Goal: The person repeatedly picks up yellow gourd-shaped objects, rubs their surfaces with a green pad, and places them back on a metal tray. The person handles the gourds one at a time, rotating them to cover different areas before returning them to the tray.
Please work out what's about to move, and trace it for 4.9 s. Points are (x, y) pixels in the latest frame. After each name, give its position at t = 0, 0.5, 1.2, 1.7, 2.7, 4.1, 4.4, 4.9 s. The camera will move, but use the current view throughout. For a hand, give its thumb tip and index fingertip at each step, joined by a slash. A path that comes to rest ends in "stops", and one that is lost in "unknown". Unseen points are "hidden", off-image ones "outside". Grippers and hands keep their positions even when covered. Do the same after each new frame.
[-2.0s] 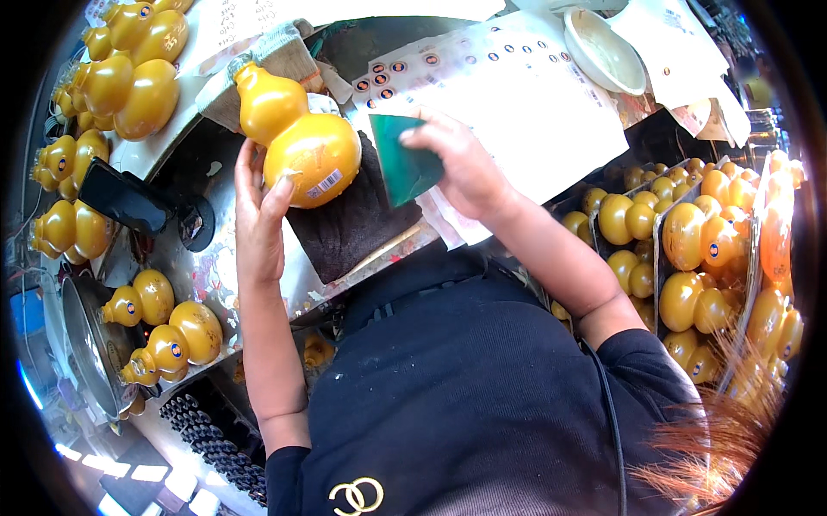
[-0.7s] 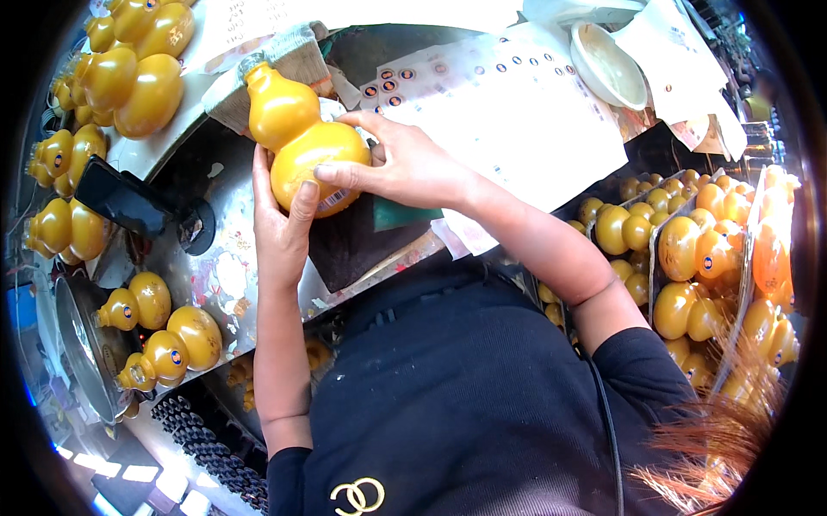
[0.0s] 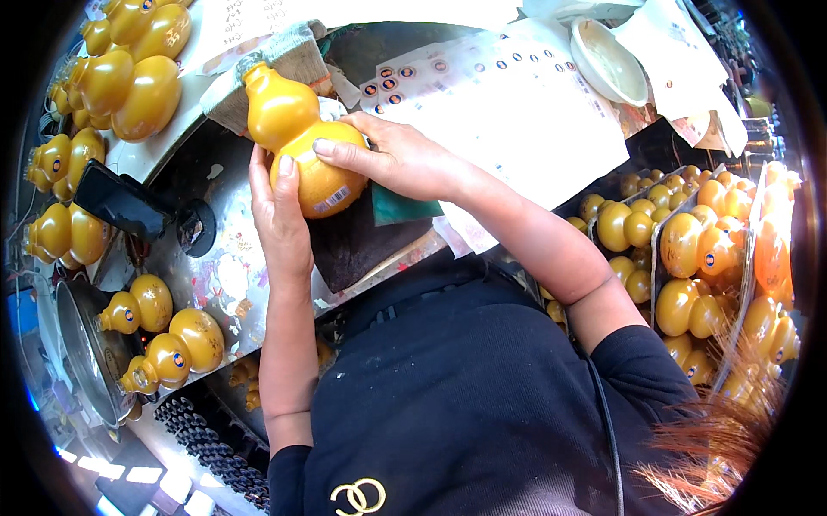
green pad: (401, 204) (402, 203) (383, 131) (340, 212) (374, 166) (404, 137) (392, 66) (458, 92)
left hand: (279, 159)/(270, 134) (267, 174)/(264, 143) (268, 157)/(284, 133) (278, 127)/(290, 116) (305, 167)/(261, 136) (333, 203)/(255, 144) (330, 206)/(268, 158) (336, 201)/(275, 157)
right hand: (323, 150)/(341, 129) (350, 132)/(351, 126) (364, 157)/(370, 116) (352, 234)/(344, 235) (366, 170)/(383, 133) (398, 100)/(384, 118) (336, 6)/(333, 9) (413, 25)/(419, 25)

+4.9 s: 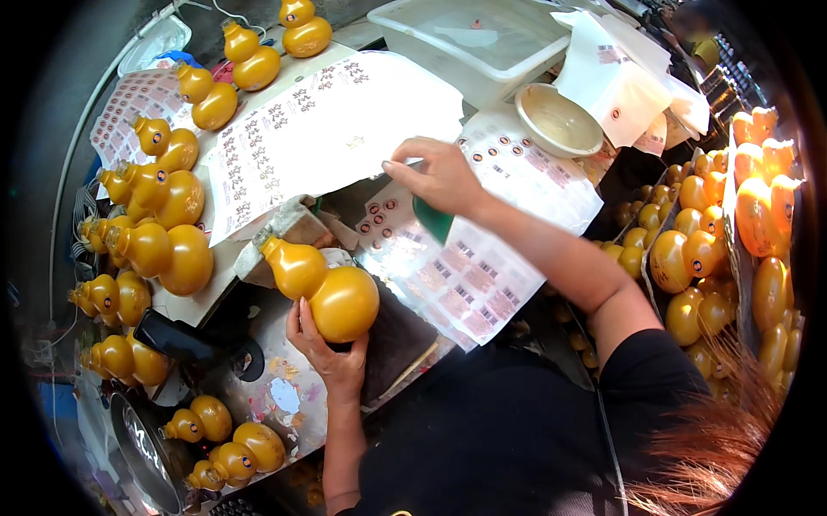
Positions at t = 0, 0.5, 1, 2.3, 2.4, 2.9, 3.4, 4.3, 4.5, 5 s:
green pad: (433, 219) (443, 233) (427, 290) (421, 307) (424, 315) (430, 322) (430, 325) (423, 326) (402, 302) (402, 322)
gold character decal: (364, 150) (389, 179) (333, 318) (330, 305) (336, 311) (340, 311) (338, 315) stops
left hand: (360, 326)/(304, 302) (360, 325)/(300, 295) (359, 331)/(298, 295) (336, 329)/(298, 290) (338, 332)/(298, 292) stops
right hand: (383, 173)/(388, 167) (401, 184)/(411, 192) (354, 313)/(368, 301) (362, 306)/(350, 264) (364, 311)/(352, 268) (367, 315)/(361, 280) (365, 324)/(364, 276) (374, 296)/(374, 276) (406, 301)/(398, 288) (402, 323)/(411, 310)

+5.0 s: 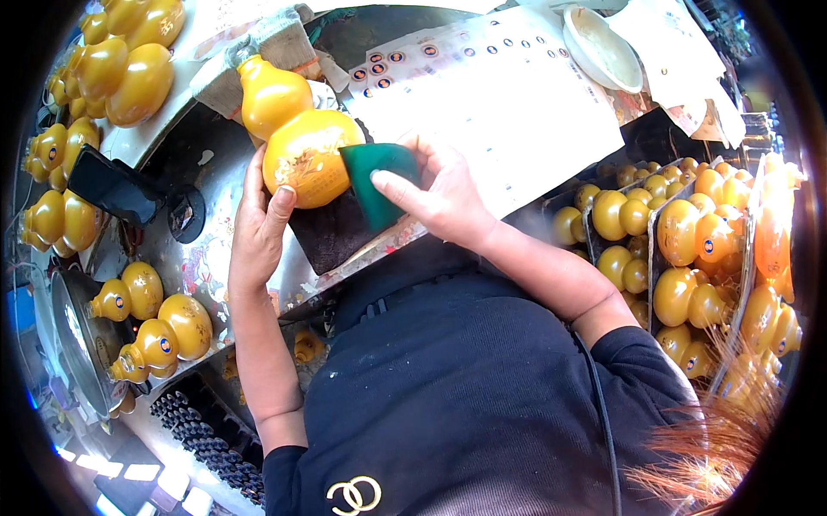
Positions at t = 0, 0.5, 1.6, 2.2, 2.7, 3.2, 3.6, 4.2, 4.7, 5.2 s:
green pad: (380, 181) (404, 185) (402, 188) (385, 134) (365, 127) (384, 136) (394, 138) (303, 241) (302, 130) (291, 119)
gold character decal: (305, 165) (308, 166) (309, 171) (315, 162) (314, 162) (310, 159) (315, 161) (320, 154) (316, 178) (313, 178)
left hand: (288, 183)/(275, 144) (285, 167)/(268, 136) (250, 163)/(263, 136) (241, 167)/(259, 135) (251, 165)/(261, 138) (251, 150)/(271, 125) (247, 132)/(275, 115) (257, 113)/(281, 102) (247, 156)/(264, 124) (249, 178)/(264, 139)
right hand: (380, 181)/(394, 169) (327, 135)/(351, 123) (324, 126)/(336, 131) (368, 98)/(353, 103) (357, 118)/(370, 88) (377, 134)/(396, 104) (384, 148)/(405, 109) (320, 245)/(299, 234) (306, 140)/(278, 97) (289, 123)/(266, 92)

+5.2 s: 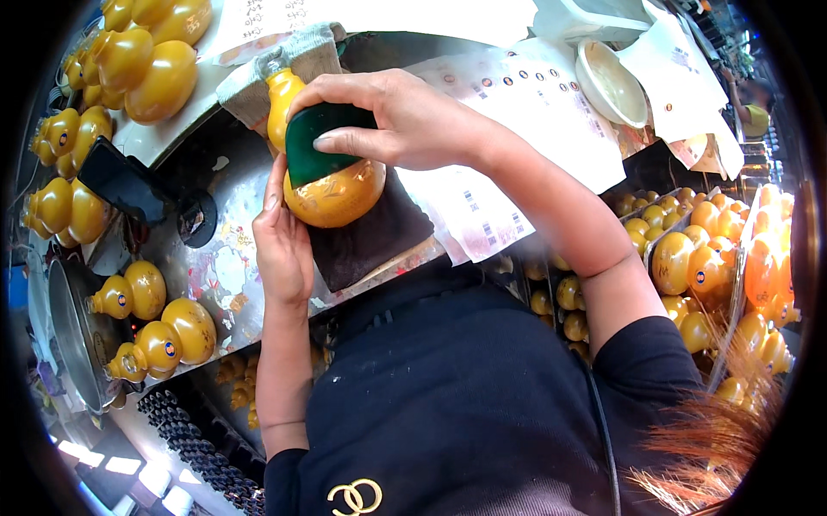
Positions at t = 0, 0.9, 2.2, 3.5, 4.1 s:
yellow gourd-shaped bottle: (320, 161) (311, 155) (335, 151) (335, 151) (319, 149)
green pad: (323, 142) (390, 151) (522, 199) (558, 258) (446, 169)
gold character decal: (331, 197) (324, 182) (341, 177) (341, 177) (337, 189)
small round logo sticker: hidden hidden (507, 138) (536, 218) (351, 112)
left hand: (271, 194)/(286, 155) (265, 182)/(278, 151) (369, 474)/(391, 431) (192, 309)/(239, 280) (250, 133)/(263, 114)
right hand: (321, 146)/(299, 112) (387, 156)/(409, 121) (510, 139)/(500, 147) (544, 220)/(543, 230) (374, 109)/(376, 116)

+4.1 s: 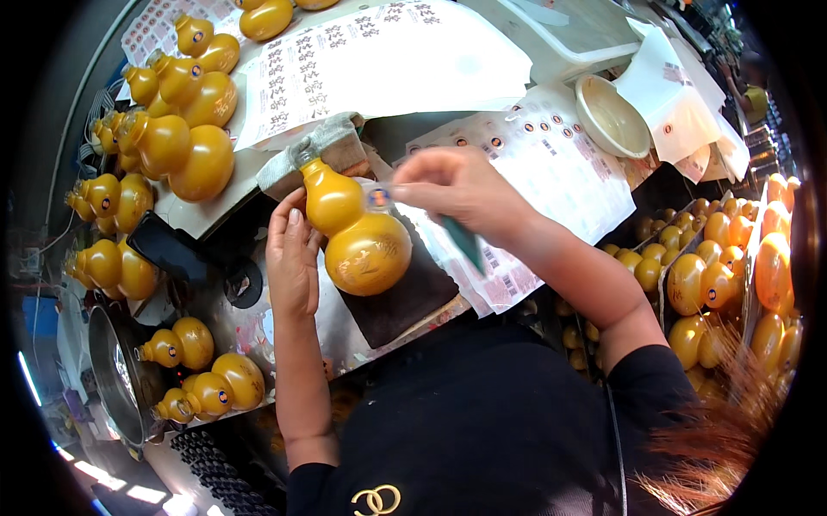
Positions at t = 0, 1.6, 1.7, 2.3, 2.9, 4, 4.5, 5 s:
green pad: (463, 241) (419, 231) (419, 231) (422, 230) (414, 229) (410, 226) (348, 185) (321, 218)
small round logo sticker: (379, 197) (335, 207) (335, 207) (331, 207) (333, 209) (333, 207) stops
left hand: (290, 211)/(299, 191) (318, 201)/(320, 180) (317, 201)/(320, 180) (315, 206)/(322, 182) (306, 202)/(325, 183) (307, 195)/(333, 184) (344, 212)/(329, 182) (304, 219)/(322, 181)
right hand: (398, 195)/(400, 197) (338, 198)/(356, 193) (339, 198)/(356, 193) (339, 200)/(357, 195) (336, 188)/(354, 196) (327, 183)/(356, 197) (340, 182)/(335, 166) (352, 222)/(331, 221)

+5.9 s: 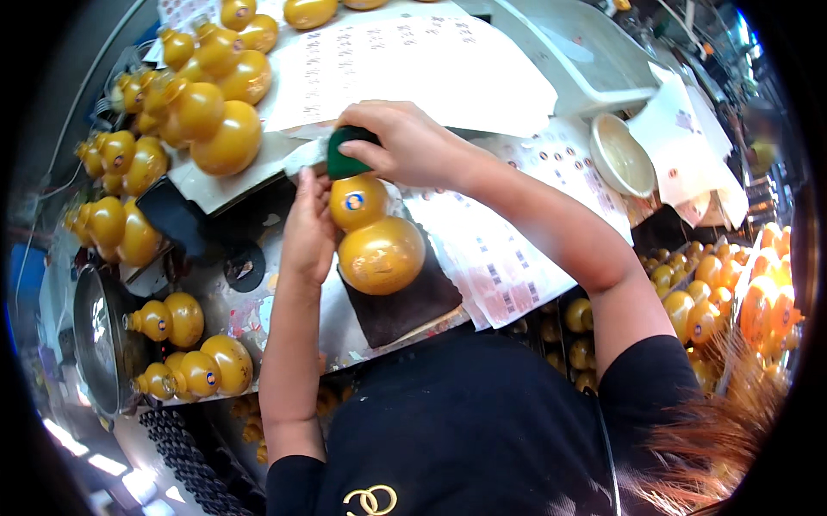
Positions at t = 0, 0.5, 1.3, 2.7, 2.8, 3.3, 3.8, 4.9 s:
yellow gourd-shaped bottle: (372, 232) (321, 346) (325, 443) (328, 433) (328, 433) (328, 433) (328, 433) hidden
green pad: (349, 152) (441, 149) (340, 274) (351, 322) (377, 311) (471, 266) (459, 256) (531, 444)
yellow gourd-shaped bottle: hidden hidden (314, 460) (194, 488) (134, 469) (90, 344) (90, 338) (68, 345)
left hand: (303, 169)/(347, 168) (284, 347)/(262, 314) (328, 440)/(324, 446) outside outside/(151, 512) (87, 350)/(83, 343) (101, 345)/(101, 341) unknown
right hand: (344, 148)/(343, 129) (455, 131)/(441, 117) (336, 263)/(320, 249) (344, 303)/(334, 295) (374, 290)/(361, 284) (479, 243)/(465, 236) (465, 234)/(453, 229) (581, 511)/outside

